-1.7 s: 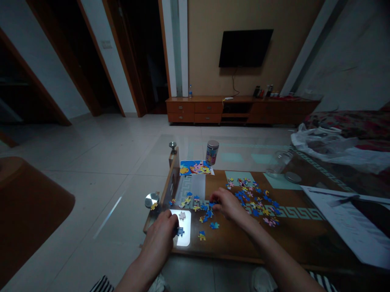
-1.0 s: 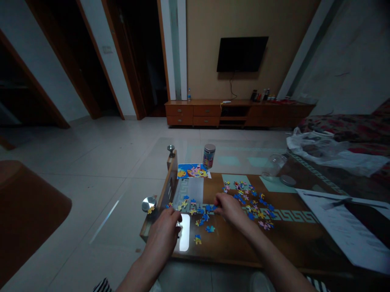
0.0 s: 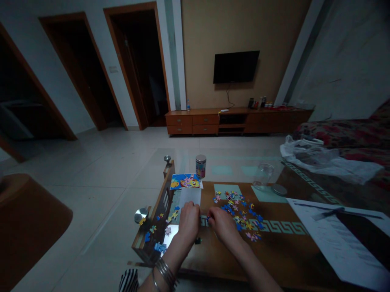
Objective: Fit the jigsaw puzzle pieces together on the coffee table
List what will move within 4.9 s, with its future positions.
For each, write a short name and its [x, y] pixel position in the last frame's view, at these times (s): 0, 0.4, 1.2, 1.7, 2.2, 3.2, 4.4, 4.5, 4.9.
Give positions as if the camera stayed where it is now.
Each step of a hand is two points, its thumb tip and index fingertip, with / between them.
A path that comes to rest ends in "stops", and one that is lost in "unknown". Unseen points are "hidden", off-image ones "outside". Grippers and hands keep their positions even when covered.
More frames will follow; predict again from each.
blue jigsaw piece: [208, 217] [205, 211] [196, 219] [194, 221] stops
blue jigsaw piece: hidden [201, 212] [190, 217] [190, 220] [189, 220] [189, 219] [189, 221] stops
left hand: [195, 214]/[199, 214] [198, 215]/[202, 216] [194, 222]/[191, 214] [194, 222]/[193, 216] [193, 222]/[190, 219] [193, 222]/[189, 217] [194, 224]/[193, 224] stops
right hand: [213, 219]/[209, 219] [209, 211]/[205, 212] [197, 220]/[195, 217] [196, 221]/[193, 219] [193, 223]/[190, 221] [195, 222]/[193, 220] [193, 222]/[194, 219] stops

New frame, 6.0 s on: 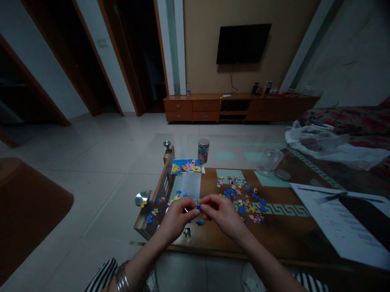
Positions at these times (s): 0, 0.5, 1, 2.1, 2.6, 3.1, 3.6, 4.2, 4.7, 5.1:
blue jigsaw piece: [200, 207] [199, 206] [198, 207] [197, 206] [198, 204] hidden hidden [188, 191] [187, 190] [194, 193]
blue jigsaw piece: [197, 207] [196, 211] [196, 209] [193, 206] [173, 190] [165, 180] [169, 185] [178, 194] [182, 194] [184, 194]
left hand: [201, 211]/[196, 215] [203, 219]/[201, 210] [200, 210]/[194, 210] [198, 205]/[192, 209] [176, 187]/[170, 188] [167, 180]/[163, 180] [170, 184]/[171, 182] [178, 197]/[178, 192] [180, 195]/[181, 191] [183, 197]/[188, 196]
right hand: [201, 206]/[199, 206] [202, 203]/[200, 203] [199, 205]/[198, 207] [197, 209]/[196, 212] [203, 205]/[199, 204] [195, 205]/[193, 204] [196, 200]/[192, 200] [189, 192]/[184, 190] [188, 187]/[186, 191] [197, 193]/[193, 191]

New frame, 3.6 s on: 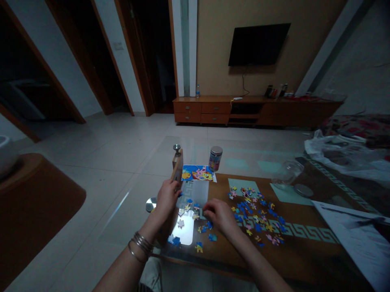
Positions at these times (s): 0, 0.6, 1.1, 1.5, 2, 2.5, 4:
blue jigsaw piece: [180, 193] [190, 205] [193, 205] [196, 204] [199, 204] [197, 203] [198, 209]
left hand: [181, 193]/[182, 190] [189, 208]/[190, 203] [191, 206]/[193, 201] [194, 207]/[199, 206] [196, 207]/[198, 205] [198, 204]/[196, 204] [200, 210]/[198, 206]
right hand: [208, 212]/[203, 211] [200, 203]/[196, 201] [199, 197]/[198, 201] [208, 204]/[204, 202] [207, 203]/[203, 201] [205, 202]/[204, 202] [201, 206]/[200, 205]

